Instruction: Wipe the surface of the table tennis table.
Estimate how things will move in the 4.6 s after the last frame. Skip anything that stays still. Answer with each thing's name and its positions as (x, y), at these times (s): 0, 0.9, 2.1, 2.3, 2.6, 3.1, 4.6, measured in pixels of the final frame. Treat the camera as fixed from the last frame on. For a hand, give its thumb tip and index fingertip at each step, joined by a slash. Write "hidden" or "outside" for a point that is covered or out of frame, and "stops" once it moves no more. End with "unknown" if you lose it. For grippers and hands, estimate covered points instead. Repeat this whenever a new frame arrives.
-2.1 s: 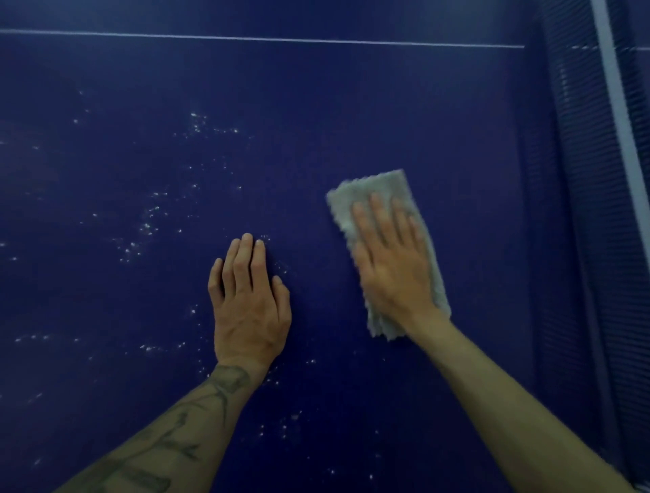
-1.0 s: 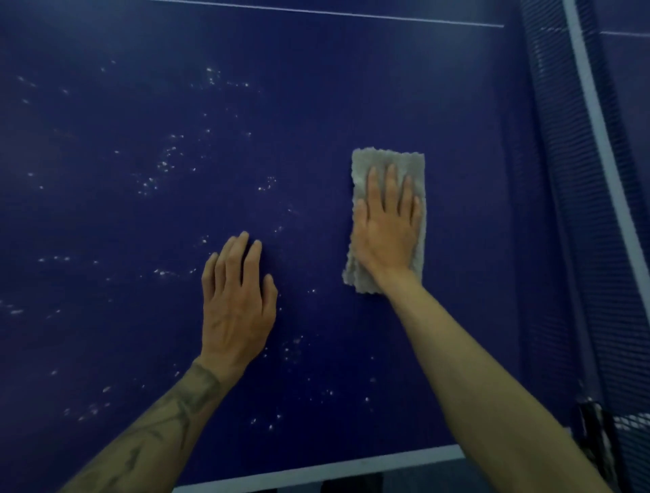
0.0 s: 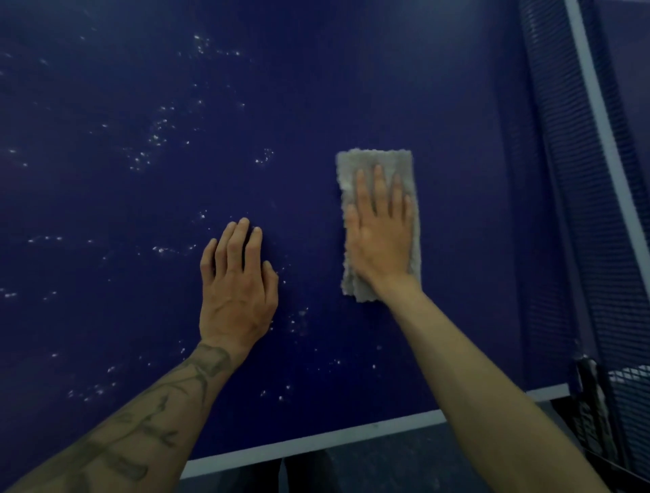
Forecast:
folded grey cleaning cloth: (379, 225) (417, 297) (303, 364) (338, 360) (253, 366) (260, 399) (280, 233)
left hand: (260, 262)/(249, 230) (260, 316)/(246, 280) (238, 315)/(232, 279) (194, 288)/(188, 251) (176, 267)/(167, 233) (171, 267)/(167, 232) (152, 209)/(135, 174)
right hand: (354, 204)/(366, 167) (395, 279)/(404, 241) (273, 348)/(282, 305) (310, 338)/(325, 297) (219, 351)/(226, 308) (233, 384)/(243, 340) (249, 220)/(248, 180)

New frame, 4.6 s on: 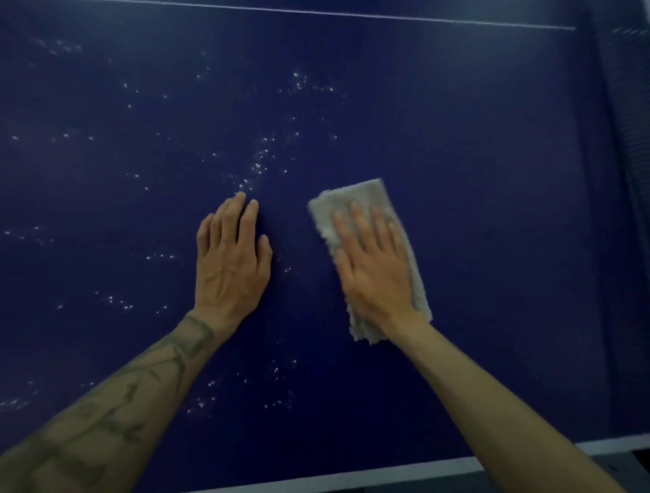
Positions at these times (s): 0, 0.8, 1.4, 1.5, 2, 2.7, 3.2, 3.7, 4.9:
folded grey cleaning cloth: (372, 260) (329, 162) (318, 149) (342, 129) (337, 102) (306, 79) (293, 124) (266, 177) (316, 232)
left hand: (256, 233)/(244, 201) (255, 208)/(242, 178) (254, 210)/(240, 180) (255, 209)/(241, 180) (256, 211)/(242, 183) (256, 212)/(242, 182) (255, 209)/(242, 180) (197, 239)/(184, 207) (199, 237)/(184, 205)
right hand: (342, 247)/(342, 209) (302, 147)/(307, 110) (289, 143)/(284, 108) (314, 119)/(313, 82) (308, 91)/(308, 56) (274, 60)/(279, 26) (260, 111)/(263, 74) (234, 165)/(235, 125) (292, 216)/(299, 179)

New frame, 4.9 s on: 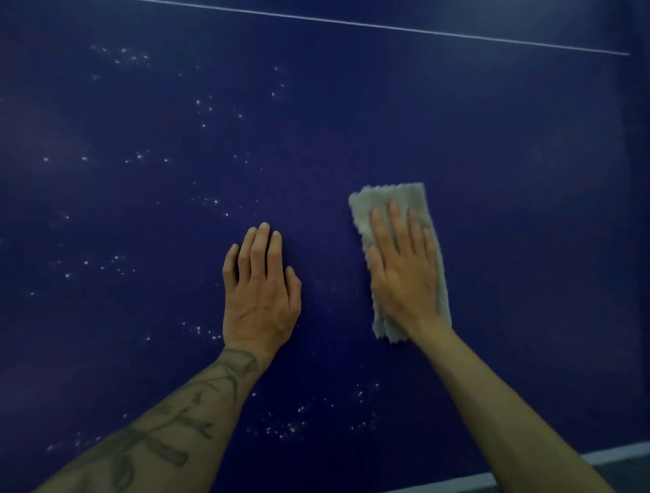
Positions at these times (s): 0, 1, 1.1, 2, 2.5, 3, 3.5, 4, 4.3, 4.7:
folded grey cleaning cloth: (400, 262) (421, 320) (416, 297) (450, 370) (446, 356) (428, 391) (403, 416) (347, 423) (251, 465) (245, 411)
left hand: (283, 266)/(266, 233) (282, 281)/(270, 248) (276, 309)/(264, 275) (278, 376)/(265, 337) (279, 376)/(267, 339) (276, 372)/(267, 339) (273, 378)/(266, 343) (179, 351)/(169, 315) (169, 349)/(164, 312) (170, 349)/(164, 310)
right hand: (376, 245)/(381, 207) (397, 301)/(404, 262) (392, 278)/(409, 240) (427, 350)/(436, 309) (425, 337)/(439, 299) (405, 370)/(417, 330) (382, 394)/(403, 356) (328, 398)/(354, 361) (221, 448)/(229, 402) (216, 390)/(234, 348)

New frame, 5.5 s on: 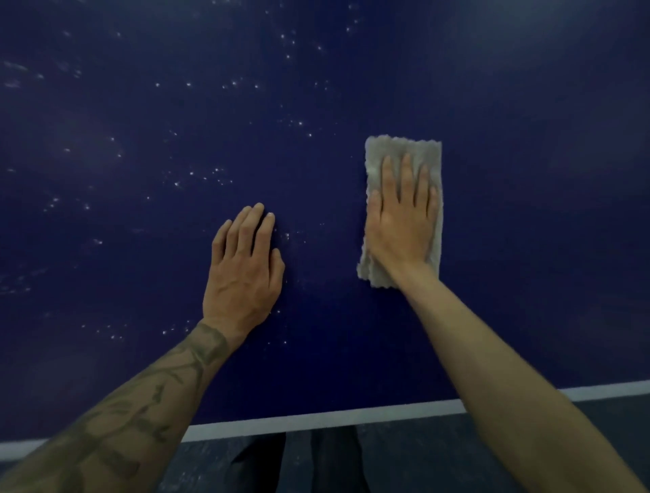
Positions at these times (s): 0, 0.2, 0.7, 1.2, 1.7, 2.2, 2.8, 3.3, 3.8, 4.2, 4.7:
folded grey cleaning cloth: (402, 211) (337, 227) (349, 194) (328, 149) (323, 116) (326, 80) (337, 60) (325, 64) (323, 81) (298, 101) (285, 160)
left hand: (270, 247)/(262, 213) (267, 241)/(261, 210) (269, 149)/(255, 120) (268, 148)/(253, 116) (267, 150)/(253, 118) (267, 150)/(254, 120) (268, 151)/(255, 122) (268, 152)/(255, 122) (267, 152)/(254, 121) (267, 149)/(253, 119) (218, 183)/(202, 152)
right hand: (381, 190)/(398, 155) (307, 214)/(312, 174) (320, 181)/(322, 143) (300, 139)/(299, 100) (295, 105)/(292, 68) (296, 69)/(294, 32) (307, 51)/(303, 18) (296, 59)/(287, 24) (292, 75)/(285, 42) (267, 92)/(264, 55) (256, 156)/(247, 117)

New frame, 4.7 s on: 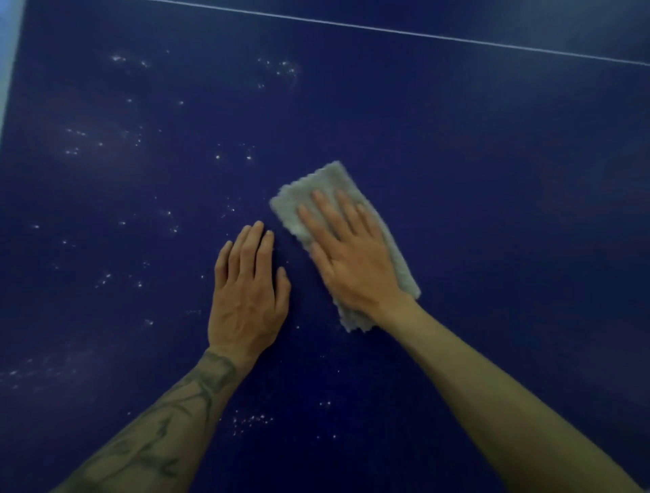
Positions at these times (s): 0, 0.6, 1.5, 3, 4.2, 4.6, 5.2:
folded grey cleaning cloth: (345, 246) (405, 257) (378, 342) (380, 405) (381, 430) (339, 431) (271, 390)
left hand: (275, 266)/(260, 231) (273, 267)/(260, 232) (265, 270)/(260, 235) (256, 397)/(251, 354) (253, 397)/(249, 359) (173, 374)/(171, 337) (152, 356)/(151, 318)
right hand: (316, 240)/(309, 199) (380, 236)/(389, 199) (350, 325)/(355, 282) (349, 390)/(352, 345) (360, 402)/(391, 365) (320, 403)/(350, 367) (248, 359)/(279, 323)

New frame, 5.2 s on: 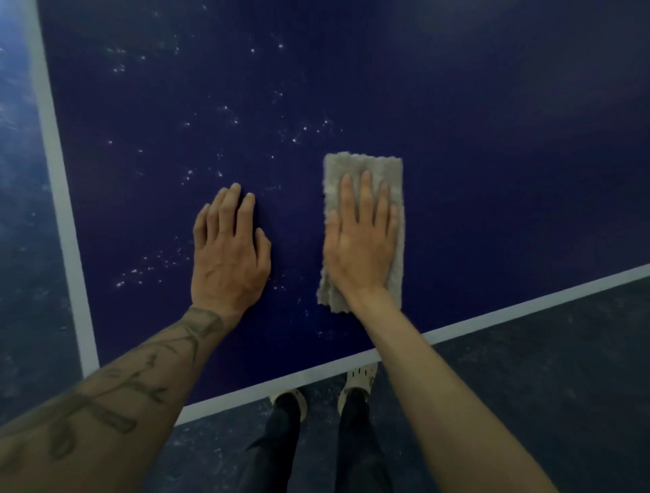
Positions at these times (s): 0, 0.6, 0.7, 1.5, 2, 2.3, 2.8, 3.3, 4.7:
folded grey cleaning cloth: (363, 233) (325, 209) (324, 231) (342, 105) (327, 52) (343, 62) (324, 17) outside (348, 107)
left hand: (253, 229)/(242, 196) (253, 229)/(242, 194) (252, 228)/(241, 194) (232, 106)/(211, 79) stops
right hand: (337, 210)/(354, 174) (295, 191)/(305, 152) (294, 222)/(294, 182) (313, 85)/(320, 48) (297, 30)/outside (312, 50)/(311, 13) (294, 2)/outside outside (318, 107)/(308, 69)

